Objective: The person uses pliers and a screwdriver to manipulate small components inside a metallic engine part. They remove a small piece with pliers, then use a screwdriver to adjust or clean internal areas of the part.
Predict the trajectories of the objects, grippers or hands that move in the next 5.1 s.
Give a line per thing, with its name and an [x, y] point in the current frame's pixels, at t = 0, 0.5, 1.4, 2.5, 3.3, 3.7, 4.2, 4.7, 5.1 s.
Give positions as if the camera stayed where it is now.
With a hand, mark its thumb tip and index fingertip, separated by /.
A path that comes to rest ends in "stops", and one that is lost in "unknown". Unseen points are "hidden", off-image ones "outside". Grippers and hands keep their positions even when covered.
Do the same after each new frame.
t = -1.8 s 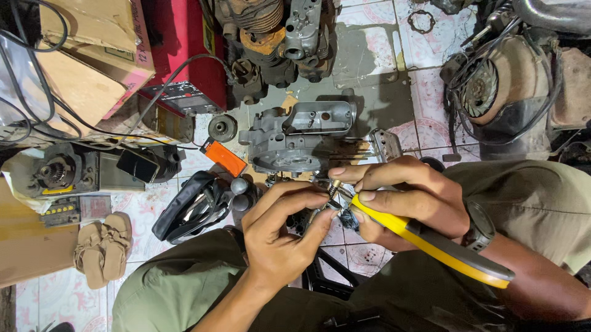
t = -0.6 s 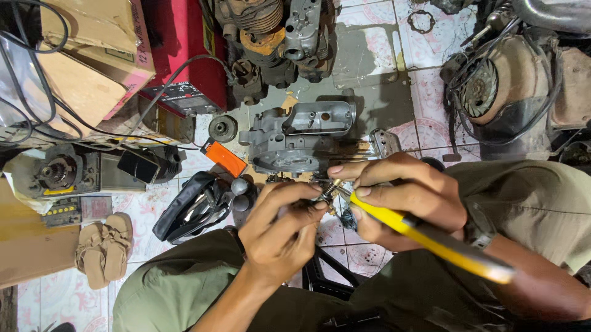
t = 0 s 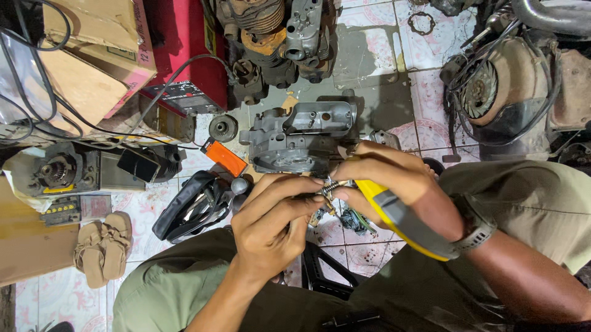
yellow and grey handled pliers: [383, 201] [370, 202] [419, 183] [383, 197] [394, 198] [390, 199] [387, 196] [385, 200] [383, 203]
small metal spring plunger assembly: [328, 190] [320, 185] [328, 190] [329, 194] [332, 195] [326, 201] [331, 195] [330, 200] [332, 203]
left hand: [309, 198]/[320, 209] [319, 199]/[317, 188] [307, 199]/[313, 197] [314, 197]/[324, 197] [319, 204]/[320, 201] [318, 208]/[321, 204] [316, 201]/[331, 195] [321, 206]/[334, 200] [321, 207]/[333, 198]
right hand: [333, 200]/[335, 181] [374, 197]/[337, 178] [365, 166]/[352, 156] [337, 190]/[335, 186] [346, 201]/[346, 193] [348, 201]/[346, 199] [347, 198]/[348, 198] [345, 202]/[346, 202] [341, 202]/[342, 200]

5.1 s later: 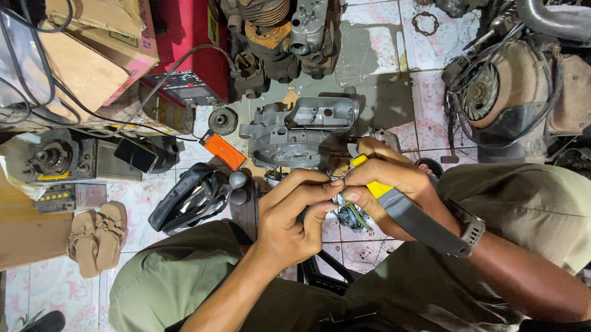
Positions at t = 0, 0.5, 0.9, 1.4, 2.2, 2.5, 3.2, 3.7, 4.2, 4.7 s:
yellow and grey handled pliers: [390, 197] [398, 194] [396, 199] [390, 203] [386, 210] [385, 208] [386, 213] [385, 211] [383, 190] [376, 193]
small metal spring plunger assembly: [338, 196] [339, 191] [342, 192] [340, 195] [329, 184] [329, 200] [328, 197] [328, 186] [327, 172] [328, 176]
left hand: [328, 200]/[340, 191] [326, 204]/[336, 188] [328, 204]/[333, 205] [329, 207]/[330, 210] [324, 201]/[329, 177] [343, 218]/[332, 195] [332, 209]/[326, 192] [323, 201]/[331, 179] [313, 183]/[306, 172] [317, 178]/[320, 175]
right hand: [348, 195]/[347, 194] [359, 196]/[355, 195] [356, 200]/[352, 197] [350, 200]/[348, 201] [349, 197]/[352, 181] [351, 192]/[361, 175] [350, 194]/[384, 190] [352, 188]/[391, 189] [335, 198]/[341, 164] [332, 204]/[334, 165]

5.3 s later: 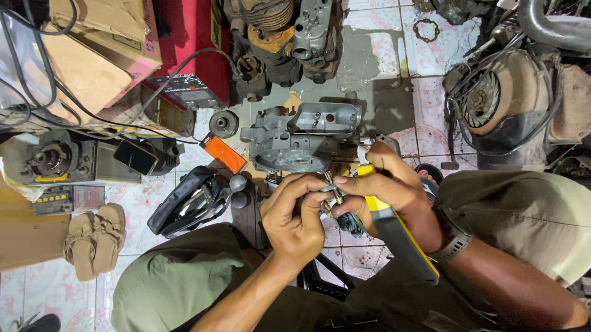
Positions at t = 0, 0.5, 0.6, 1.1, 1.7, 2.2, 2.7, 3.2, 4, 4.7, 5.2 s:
yellow and grey handled pliers: [381, 210] [383, 211] [383, 211] [384, 222] [379, 227] [379, 230] [384, 228] [387, 226] [384, 224] [417, 186] [379, 181]
small metal spring plunger assembly: [332, 190] [333, 191] [333, 191] [336, 190] [335, 188] [332, 188] [338, 191] [338, 194] [336, 194] [317, 176] [304, 185]
left hand: [318, 191]/[324, 191] [316, 193]/[326, 192] [318, 195]/[325, 192] [332, 199]/[326, 194] [325, 192]/[324, 192] [315, 190]/[321, 192] [327, 201]/[330, 196] [323, 195]/[327, 197] [320, 195]/[327, 196] [306, 180]/[306, 175] [305, 191]/[303, 175]
right hand: [348, 205]/[340, 186] [350, 207]/[343, 186] [345, 186]/[345, 182] [340, 191]/[354, 201] [344, 197]/[367, 208] [345, 197]/[383, 207] [345, 192]/[359, 194] [346, 194]/[392, 196] [347, 193]/[348, 187] [372, 178]/[371, 158] [351, 190]/[344, 183]

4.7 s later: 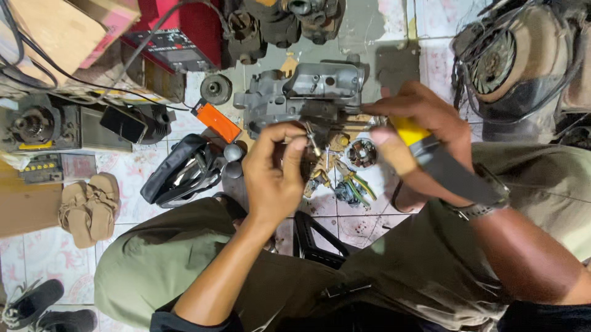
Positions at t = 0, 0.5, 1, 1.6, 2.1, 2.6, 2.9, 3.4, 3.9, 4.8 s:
yellow and grey handled pliers: [425, 149] [381, 147] [328, 168] [321, 166] hidden hidden hidden hidden hidden hidden
small metal spring plunger assembly: [312, 139] [299, 151] [295, 164] [298, 169] [304, 171] [321, 168] [316, 168] [320, 173] [321, 166] [338, 172]
grey metal carburetor body: hidden [290, 195] [290, 195] [290, 195] [290, 195] [291, 190] [292, 187] [292, 184] [290, 181] [288, 189]
left hand: [300, 144]/[301, 139] [300, 158]/[298, 140] [295, 171]/[294, 160] [295, 172]/[298, 165] [299, 167]/[300, 167] [312, 170]/[315, 177] [306, 172]/[310, 186] [297, 197]/[283, 197] [291, 198]/[277, 178] [289, 215]/[272, 157]
right hand: [374, 140]/[374, 119] [350, 156]/[343, 148] [332, 191]/[340, 183] [330, 183]/[335, 181] [318, 179]/[304, 156] [324, 182]/[324, 169] [321, 182]/[319, 171] [323, 185]/[322, 174] [323, 177]/[322, 165] [354, 188]/[347, 170]

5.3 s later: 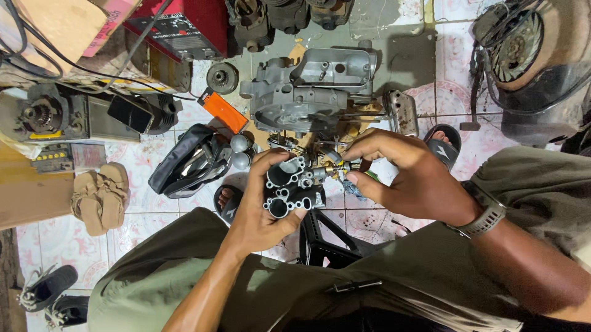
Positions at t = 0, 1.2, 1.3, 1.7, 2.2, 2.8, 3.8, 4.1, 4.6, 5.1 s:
small metal spring plunger assembly: [340, 167] [339, 176] [339, 177] [338, 176] [330, 174] [287, 156] [251, 151] [243, 150] stops
grey metal carburetor body: [292, 186] [295, 191] [297, 191] [299, 189] [295, 186] [252, 174] [223, 165] [217, 162] [220, 166] [219, 167]
left hand: [303, 215]/[283, 161] [305, 216]/[292, 161] [306, 216]/[294, 162] [307, 215]/[294, 159] [306, 209]/[291, 157] [264, 195]/[246, 152] [240, 184]/[223, 152] [235, 183]/[218, 152] [237, 188]/[220, 155] [236, 188]/[218, 157]
right hand: [355, 180]/[345, 165] [343, 192]/[337, 171] [341, 195]/[336, 171] [339, 192]/[335, 171] [336, 188]/[331, 171] [331, 162]/[325, 157] [318, 169]/[311, 166] [318, 168]/[311, 166] [315, 170]/[309, 167] [301, 175]/[301, 170]

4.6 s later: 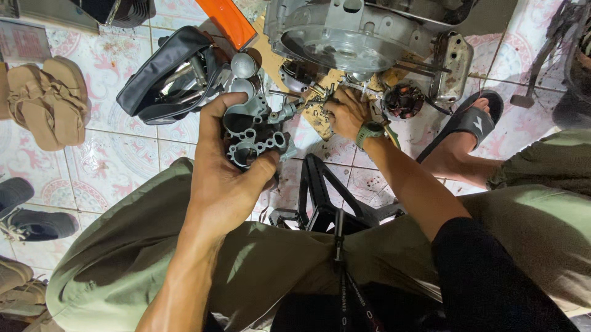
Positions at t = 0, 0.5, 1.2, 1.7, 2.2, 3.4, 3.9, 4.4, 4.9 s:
small metal spring plunger assembly: [289, 110] [288, 110] [320, 122] [398, 158] [433, 191] [424, 201] [421, 200] [425, 204] [431, 198]
grey metal carburetor body: [255, 132] [253, 132] [276, 141] [342, 170] [367, 204] [368, 213] [367, 216] [375, 222] [372, 216]
tiny metal screw: hidden hidden hidden hidden [535, 246] [461, 219] [451, 215] [450, 217] [457, 212]
left hand: [270, 161]/[248, 105] [268, 160]/[244, 107] [284, 176]/[275, 113] [334, 215]/[343, 131] [353, 247]/[371, 171] [355, 253]/[374, 177] [356, 254]/[372, 179] [365, 254]/[387, 184] [361, 253]/[380, 181]
right hand: [334, 119]/[328, 114] [316, 122]/[317, 115] [331, 116]/[329, 111] [495, 177]/[488, 167] [529, 272]/[541, 252] [463, 236]/[475, 222] [458, 239]/[455, 213] [448, 239]/[455, 218] [462, 227]/[465, 214]

